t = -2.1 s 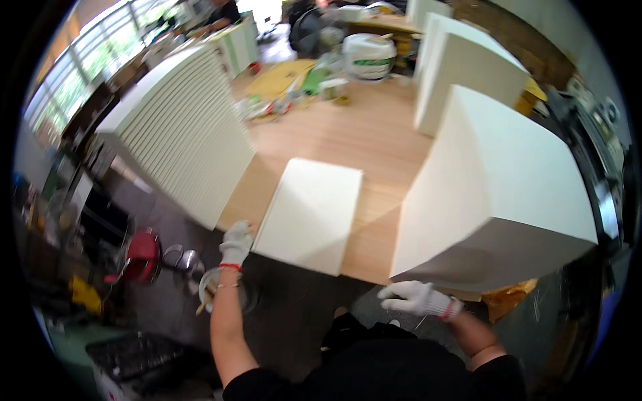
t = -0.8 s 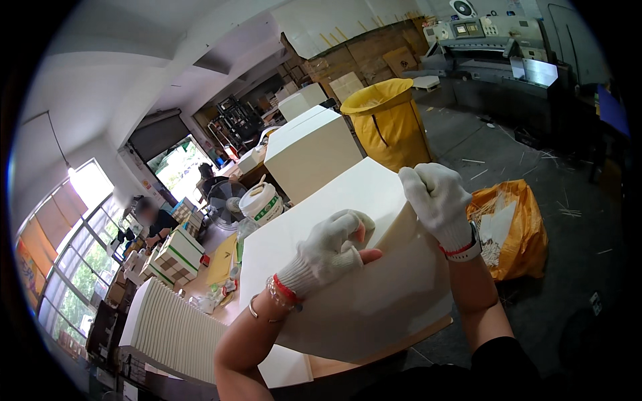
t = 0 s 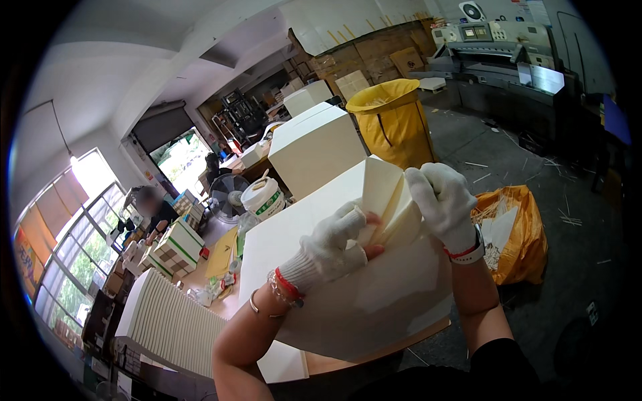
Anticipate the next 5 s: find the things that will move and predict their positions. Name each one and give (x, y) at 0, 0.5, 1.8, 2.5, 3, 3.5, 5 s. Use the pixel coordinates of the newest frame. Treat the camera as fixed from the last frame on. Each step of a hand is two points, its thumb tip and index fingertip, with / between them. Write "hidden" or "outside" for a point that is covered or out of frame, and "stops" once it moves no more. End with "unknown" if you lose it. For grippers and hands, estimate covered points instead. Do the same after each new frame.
bundle of white paper sheets: (316, 219) (318, 218) (318, 218) (318, 218) (318, 218) (317, 219) (256, 171)
left hand: (376, 249)/(380, 219) (372, 247)/(383, 220) (370, 250)/(384, 229) (377, 255)/(386, 228) (372, 255)/(385, 228) (363, 250)/(380, 236) (223, 177)/(210, 144)
right hand: (413, 189)/(410, 171) (412, 190)/(409, 169) (412, 178)/(415, 182) (413, 172)/(423, 191) (411, 178)/(416, 185) (411, 174)/(427, 194) (325, 288)/(325, 271)

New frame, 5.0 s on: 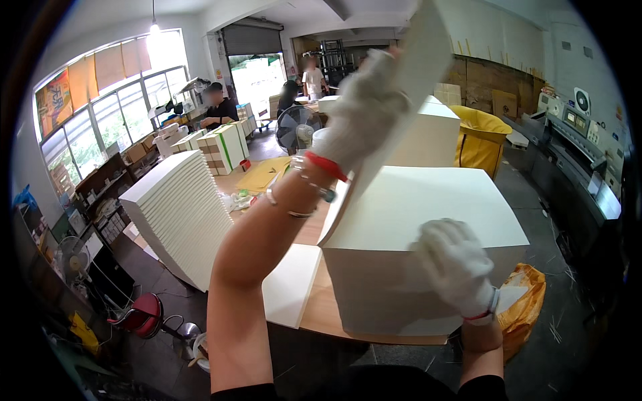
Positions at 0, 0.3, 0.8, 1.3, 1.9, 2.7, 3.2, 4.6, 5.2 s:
bundle of white paper sheets: (396, 115) (295, 111) (162, 154) (250, 249) (265, 279) (267, 280) (354, 300) stops
bundle of white paper sheets: (431, 203) (431, 203) (431, 203) (431, 203) (431, 203) (431, 203) (431, 203) (428, 188) (425, 186)
left hand: (389, 99)/(392, 66) (263, 79)/(250, 69) (237, 167)/(219, 152) (300, 264)/(289, 244) (246, 314)/(245, 306) (244, 315)/(242, 312) (256, 255)/(254, 244) (462, 251)/(461, 227) (465, 250)/(479, 225)
right hand: (419, 248)/(425, 234) (332, 262)/(332, 241) (277, 270)/(281, 237) (303, 297)/(303, 290) (298, 332)/(305, 318) (301, 332)/(304, 322) (380, 323)/(378, 320) (511, 210)/(516, 201) (508, 213)/(516, 201)

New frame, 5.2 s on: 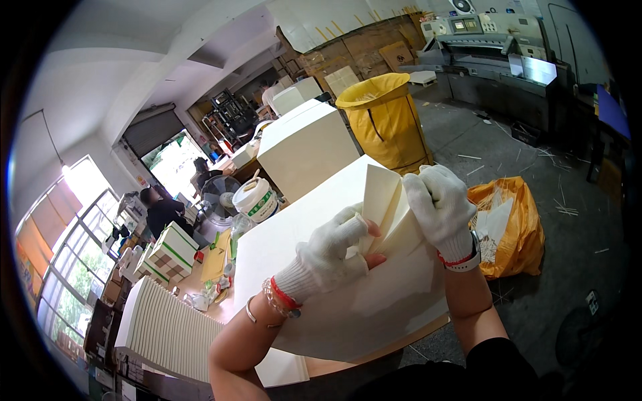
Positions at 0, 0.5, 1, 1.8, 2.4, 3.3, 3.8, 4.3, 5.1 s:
bundle of white paper sheets: (311, 219) (311, 219) (312, 217) (311, 218) (311, 217) (312, 218) (312, 217) (303, 222) (237, 168)
left hand: (378, 263)/(379, 230) (380, 263)/(384, 232) (373, 260)/(384, 234) (379, 261)/(391, 221) (376, 252)/(388, 223) (380, 263)/(386, 230) (377, 263)/(382, 235) (372, 253)/(383, 222) (194, 186)/(166, 149)
right hand: (409, 194)/(407, 179) (406, 194)/(409, 183) (406, 192)/(410, 187) (410, 185)/(415, 191) (412, 183)/(417, 193) (412, 185)/(417, 190) (413, 183)/(426, 198) (428, 185)/(430, 184) (270, 342)/(262, 320)

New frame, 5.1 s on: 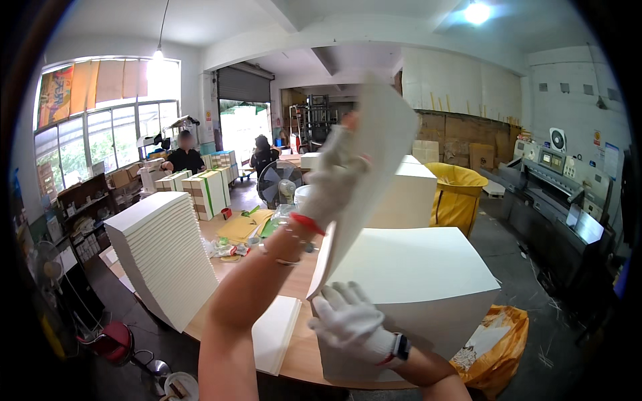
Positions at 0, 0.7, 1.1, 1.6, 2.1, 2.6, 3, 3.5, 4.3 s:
bundle of white paper sheets: (371, 170) (181, 195) (246, 284) (243, 322) (238, 323) (238, 323) (237, 322) (344, 346) (344, 346)
bundle of white paper sheets: (411, 261) (411, 261) (411, 261) (411, 261) (411, 261) (411, 261) (411, 261) (411, 261) (402, 246)
left hand: (360, 161)/(357, 117) (204, 221)/(183, 198) (298, 299)/(287, 274) (226, 359)/(227, 352) (221, 359)/(222, 356) (221, 357)/(222, 355) (222, 356)/(220, 357) (219, 328)/(217, 321) (441, 289)/(441, 281)
right hand: (314, 322)/(321, 299) (253, 319)/(267, 285) (304, 352)/(298, 347) (289, 375)/(294, 361) (284, 380)/(287, 368) (284, 381)/(286, 367) (282, 380)/(284, 367) (322, 378)/(321, 374) (483, 257)/(491, 268)

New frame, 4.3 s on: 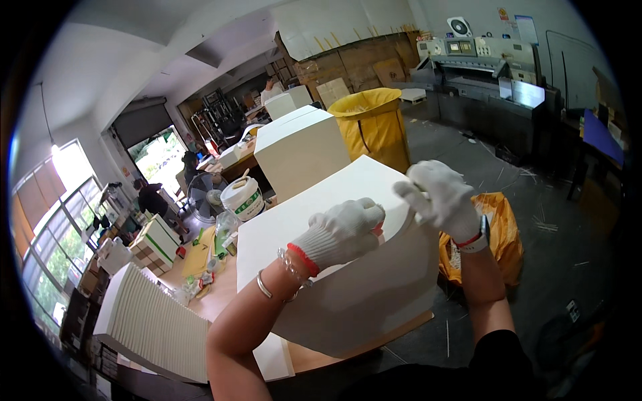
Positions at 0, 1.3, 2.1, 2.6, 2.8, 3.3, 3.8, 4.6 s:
left hand: (371, 237)/(368, 229) (373, 248)/(372, 222) (376, 249)/(376, 223) (374, 247)/(381, 218) (374, 244)/(380, 212) (375, 247)/(383, 214) (377, 245)/(384, 219) (365, 241)/(385, 219)
right hand: (399, 185)/(418, 190) (404, 195)/(405, 172) (404, 195)/(406, 173) (404, 190)/(405, 174) stops

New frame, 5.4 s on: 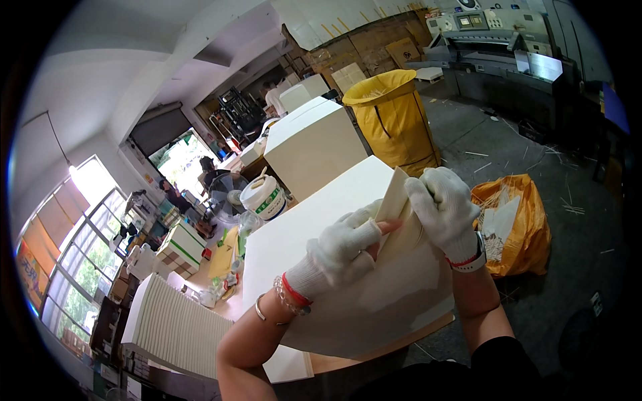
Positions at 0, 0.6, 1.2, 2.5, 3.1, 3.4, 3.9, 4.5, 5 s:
bundle of white paper sheets: (321, 216) (306, 227) (329, 216) (238, 303) (287, 338) (286, 338) (286, 340) (287, 346) (287, 346)
left hand: (367, 255)/(386, 234) (379, 252)/(390, 222) (376, 217)/(380, 188) (251, 314)/(223, 303) (276, 383)/(272, 376) (271, 382)/(272, 376) (274, 382)/(271, 379) (252, 366)/(247, 363) (314, 303)/(314, 288)
right hand: (413, 189)/(416, 188) (423, 190)/(421, 181) (377, 264)/(375, 256) (303, 346)/(297, 346) (320, 369)/(322, 353) (323, 373)/(318, 360) (324, 373)/(320, 363) (338, 384)/(341, 376) (450, 202)/(460, 204)

